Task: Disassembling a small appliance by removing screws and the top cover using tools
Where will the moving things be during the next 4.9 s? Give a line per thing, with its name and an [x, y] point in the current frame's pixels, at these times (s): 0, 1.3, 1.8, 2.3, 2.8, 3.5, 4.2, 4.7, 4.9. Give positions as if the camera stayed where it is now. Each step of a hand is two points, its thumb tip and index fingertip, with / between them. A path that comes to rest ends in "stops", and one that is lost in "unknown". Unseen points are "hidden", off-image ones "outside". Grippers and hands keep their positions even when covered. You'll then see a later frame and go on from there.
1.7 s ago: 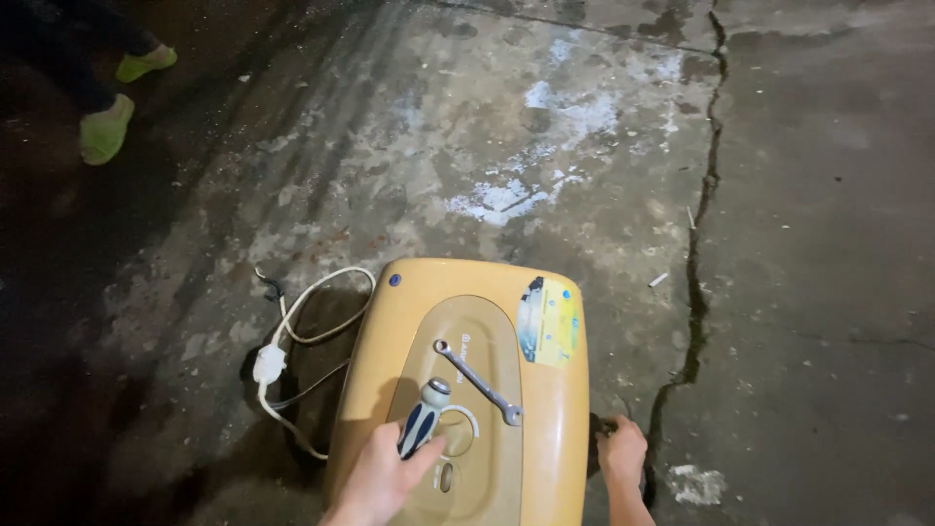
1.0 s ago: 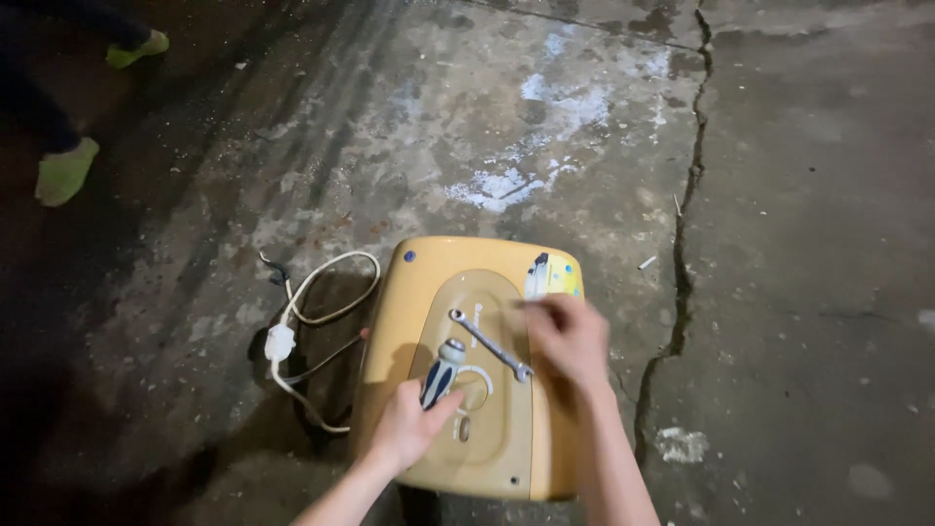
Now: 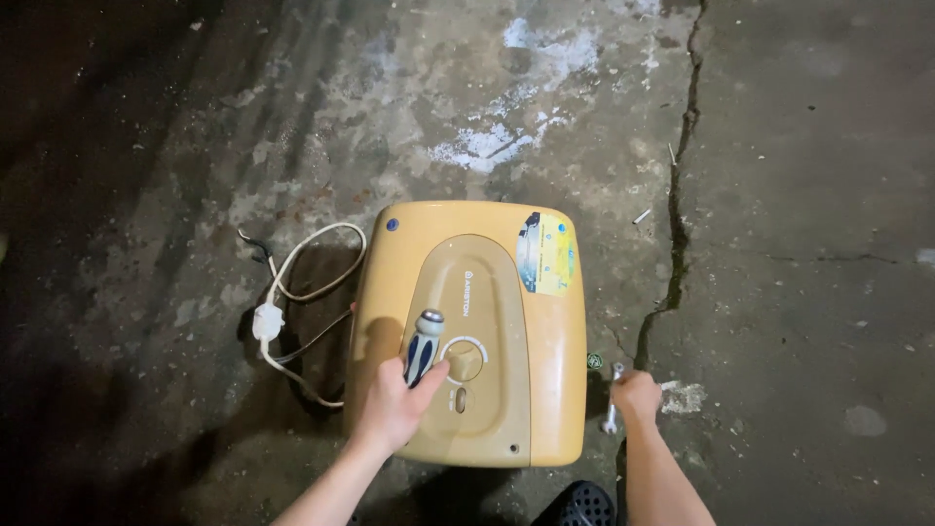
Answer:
gray and blue screwdriver: [416, 368] [391, 367] [382, 364] [386, 361] [386, 361] [367, 330] [375, 337] [387, 334] [395, 333]
silver wrench: [614, 399] [644, 421] stops
arched plastic appliance cover, tan outside and gray inside: [467, 351] [505, 330] [502, 330] [504, 276] [460, 249] [441, 274] [452, 289] [463, 287] [469, 288]
small green round knob: [596, 359] [596, 359] [596, 359] [596, 359] [596, 359] [596, 359] [584, 300] [573, 243] [567, 214]
left hand: [442, 369]/[431, 390] [417, 362]/[411, 374] [406, 355]/[404, 360] [409, 348]/[411, 362] [418, 339]/[415, 344] [396, 336]/[388, 341] [403, 346]/[403, 356] [413, 343]/[405, 356] [422, 344]/[419, 349]
right hand: [622, 390]/[618, 387] [480, 448]/[436, 409] [449, 452]/[421, 431] [538, 314]/[544, 299] [586, 287]/[608, 328] [594, 379]/[611, 349] [588, 374]/[606, 363] [626, 270]/[635, 260] [562, 243]/[560, 218]

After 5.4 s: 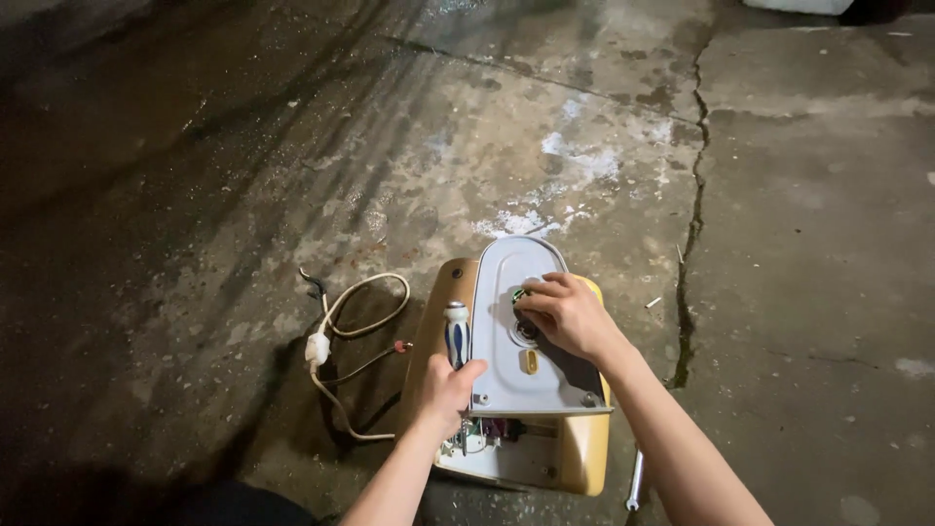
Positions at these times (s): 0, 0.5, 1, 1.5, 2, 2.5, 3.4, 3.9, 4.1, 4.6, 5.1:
gray and blue screwdriver: [459, 357] [455, 331] [414, 340] [412, 352] [406, 347] [410, 349] [392, 353] [363, 369] [397, 366] [401, 349] [498, 421]
arched plastic appliance cover, tan outside and gray inside: [527, 329] [527, 307] [609, 296] [629, 385] [593, 401] [591, 389] [639, 389] stops
small green round knob: [520, 297] [626, 363] stops
left hand: [479, 365]/[472, 378] [486, 348]/[475, 357] [441, 330]/[437, 337] [434, 357]/[429, 362] [427, 353]/[424, 364] [432, 354]/[427, 367] [402, 325]/[413, 338] [379, 353]/[389, 348] [418, 369]/[417, 347] [419, 351]/[405, 354] [530, 462]/[508, 434]
right hand: [532, 315]/[521, 306] [582, 350]/[580, 348] [641, 346]/[639, 350] [654, 426]/[649, 428] [620, 434]/[620, 435] [620, 433]/[628, 446] [497, 442]/[487, 414] [501, 464]/[504, 396] [586, 359]/[597, 330] [585, 379]/[612, 354] [586, 378]/[614, 354]

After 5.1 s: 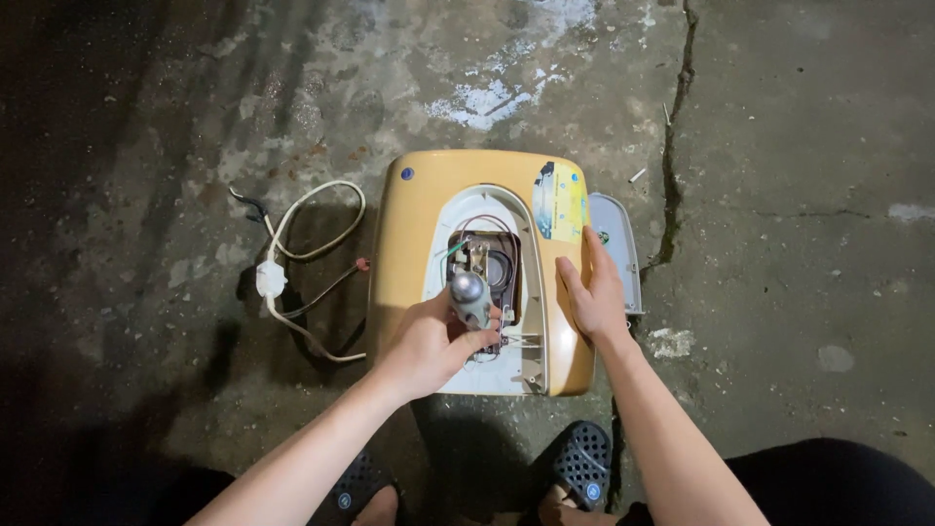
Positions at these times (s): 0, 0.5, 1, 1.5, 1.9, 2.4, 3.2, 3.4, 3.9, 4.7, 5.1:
gray and blue screwdriver: [473, 305] [492, 319] [493, 295] [499, 300] [492, 280] [489, 278] [508, 295] [502, 294] [505, 303] [525, 331] [515, 301]
left hand: [509, 338]/[485, 317] [515, 347]/[501, 321] [519, 331]/[499, 311] [520, 326]/[502, 313] [520, 308]/[497, 285] [512, 307]/[494, 280] [521, 326]/[509, 298] [517, 325]/[501, 305] [531, 332]/[527, 282] [525, 339]/[538, 318] [541, 323]/[502, 288]
right hand: [559, 253]/[586, 225] [558, 255]/[581, 228] [502, 333]/[551, 239] [496, 326]/[548, 241] [498, 334]/[539, 250] [506, 333]/[542, 251] [534, 325]/[521, 302] [521, 333]/[511, 323] [520, 338]/[518, 335] [518, 345]/[518, 327] [492, 333]/[497, 299]

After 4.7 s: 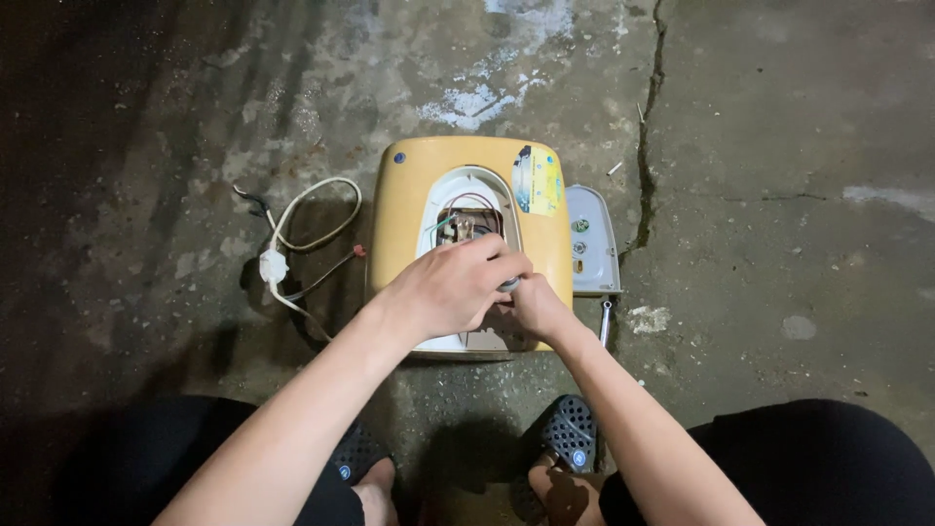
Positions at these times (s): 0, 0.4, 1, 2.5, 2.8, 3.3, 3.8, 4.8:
gray and blue screwdriver: [507, 285] [499, 265] [491, 255] hidden hidden hidden hidden [501, 259]
left hand: [507, 293]/[518, 273] [522, 280]/[486, 248] [515, 270]/[470, 248] [517, 267]/[488, 245] [503, 280]/[511, 260] [498, 268]/[498, 259] [522, 263]/[506, 253] [516, 277]/[504, 249]
right hand: [505, 320]/[505, 304] [479, 299]/[484, 268] [489, 285]/[496, 254] [475, 283]/[488, 215] [489, 286]/[481, 243] [488, 275]/[479, 202] [499, 280]/[480, 212] [488, 282]/[481, 193]

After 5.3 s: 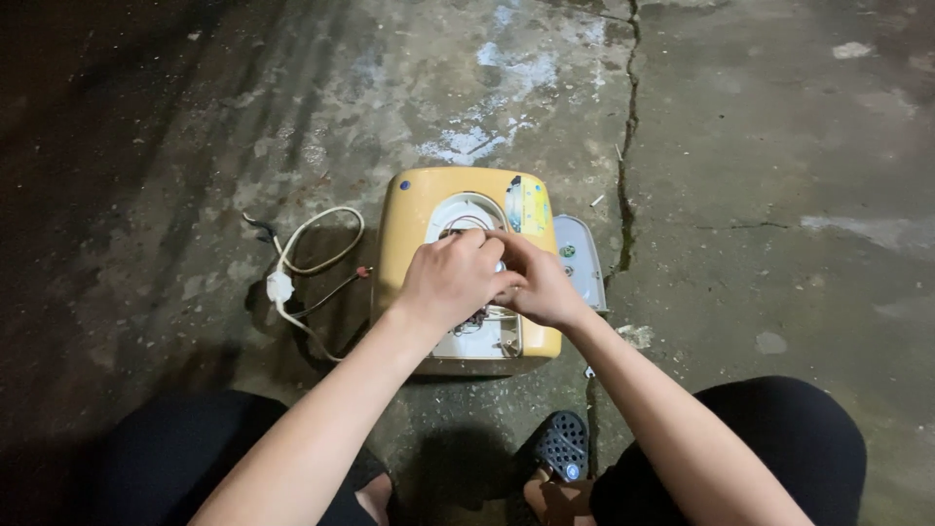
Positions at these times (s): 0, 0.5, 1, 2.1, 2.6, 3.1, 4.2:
gray and blue screwdriver: [500, 269] [500, 269] [499, 269] [492, 287] hidden hidden [484, 280]
left hand: [517, 279]/[488, 258] [513, 278]/[498, 261] [515, 282]/[496, 257] [508, 280]/[508, 272] [499, 282]/[502, 267] [504, 284]/[494, 253] [482, 290]/[490, 260]
right hand: [492, 298]/[488, 232] [490, 293]/[498, 216] [490, 295]/[492, 231] [493, 303]/[487, 234] [483, 304]/[486, 227] [486, 301]/[485, 231] [489, 324]/[486, 314]

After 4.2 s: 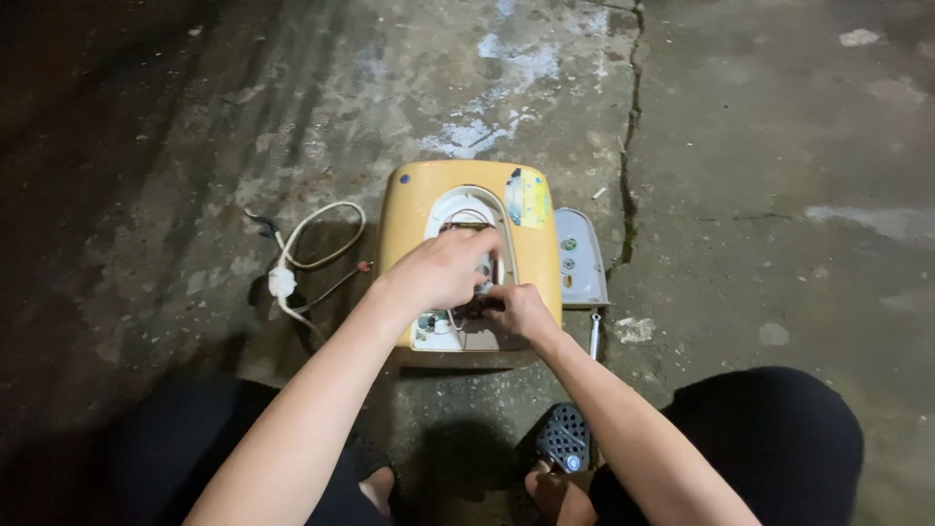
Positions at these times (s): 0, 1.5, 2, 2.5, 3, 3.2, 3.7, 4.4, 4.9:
gray and blue screwdriver: [484, 270] [484, 262] [486, 295] [486, 291] [488, 293] [490, 293] [489, 292] [489, 224] [453, 204]
left hand: [482, 280]/[490, 251] [498, 276]/[474, 239] [485, 279]/[468, 265] [470, 294]/[476, 274] [479, 284]/[469, 275] [480, 284]/[469, 273] [482, 284]/[468, 273] [502, 222]/[481, 197] [480, 212]/[470, 221]
right hand: [492, 315]/[488, 305] [500, 312]/[492, 292] [498, 324]/[493, 283] [488, 316]/[493, 291] [491, 318]/[493, 293] [490, 315]/[490, 296] [510, 322]/[496, 297] [510, 270]/[506, 257] [494, 268]/[496, 253]

